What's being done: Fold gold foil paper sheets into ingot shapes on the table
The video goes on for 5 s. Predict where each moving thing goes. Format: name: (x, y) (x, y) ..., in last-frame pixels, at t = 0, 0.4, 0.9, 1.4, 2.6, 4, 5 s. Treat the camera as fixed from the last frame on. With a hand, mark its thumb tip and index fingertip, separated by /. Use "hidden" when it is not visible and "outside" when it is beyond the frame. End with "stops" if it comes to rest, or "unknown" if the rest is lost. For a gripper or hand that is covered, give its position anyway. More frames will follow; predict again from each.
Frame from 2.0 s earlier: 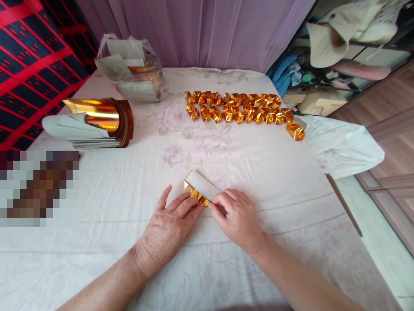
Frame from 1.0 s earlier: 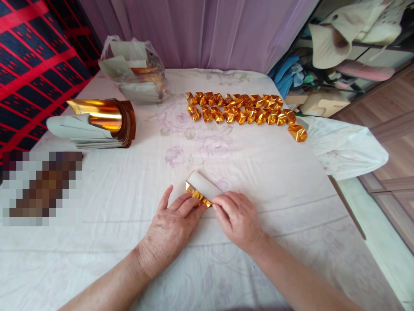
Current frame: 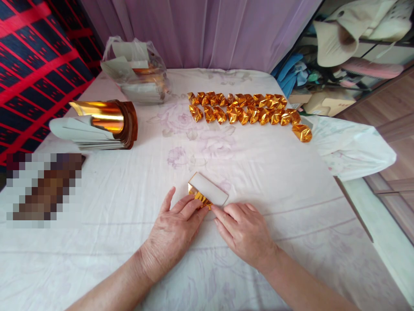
left hand: (201, 217)/(209, 209) (201, 217)/(210, 207) (202, 217)/(210, 208) (200, 217)/(210, 208) (195, 221)/(204, 211) (192, 217)/(202, 213) (193, 217)/(206, 210)
right hand: (217, 218)/(212, 207) (219, 218)/(212, 210) (222, 219)/(214, 211) (223, 216)/(216, 211) (213, 206)/(210, 206) stops

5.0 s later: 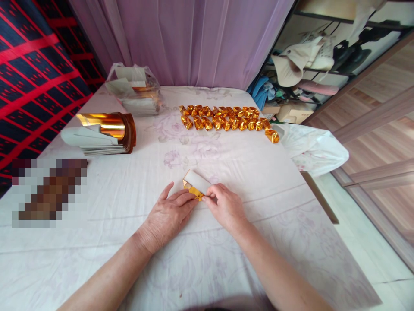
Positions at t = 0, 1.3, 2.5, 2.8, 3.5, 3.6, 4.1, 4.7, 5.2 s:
gold foil sheet with white backing: (197, 186) (197, 186) (195, 196) stops
left hand: (189, 208)/(199, 201) (184, 196)/(189, 184) (184, 196)/(188, 197) (185, 195)/(186, 197) (185, 193)/(180, 197) (185, 193)/(180, 197) (186, 193)/(180, 198) (187, 195)/(181, 197) (190, 196)/(182, 198)

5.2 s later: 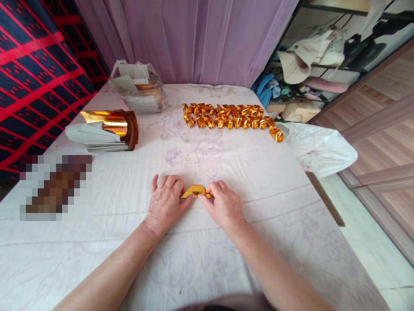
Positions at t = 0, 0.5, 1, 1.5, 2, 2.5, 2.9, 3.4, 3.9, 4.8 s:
gold foil sheet with white backing: (196, 191) (197, 192) (197, 192) (200, 194) (199, 188) (198, 193) (199, 197) (202, 200) (201, 199) (194, 190)
left hand: (191, 194)/(183, 196) (186, 193)/(181, 195) (181, 194)/(180, 192) (182, 196)/(184, 196) (182, 193)/(184, 193) (181, 193)/(185, 193) (187, 198)/(188, 188) (192, 204)/(195, 191) (193, 203)/(198, 203) (180, 192)/(186, 190)
right hand: (202, 194)/(207, 194) (210, 195)/(209, 195) (215, 196)/(209, 195) (221, 201)/(209, 192) (217, 193)/(212, 184) (216, 192)/(212, 182) (213, 196)/(208, 182) (213, 195)/(207, 182) (214, 195)/(206, 183) (211, 199)/(200, 195)

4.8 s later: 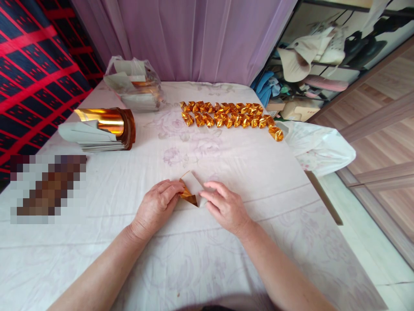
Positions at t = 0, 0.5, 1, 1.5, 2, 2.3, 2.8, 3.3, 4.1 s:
left hand: (178, 192)/(184, 190) (174, 196)/(185, 191) (187, 200)/(185, 192) (186, 200)/(186, 193) (187, 202)/(186, 193) stops
right hand: (209, 199)/(198, 195) (204, 203)/(193, 203) (200, 205)/(192, 206) (200, 203)/(193, 203) (197, 207)/(195, 209) (199, 206)/(194, 208) (199, 206)/(196, 207) (199, 208)/(195, 209) (197, 211)/(193, 207)

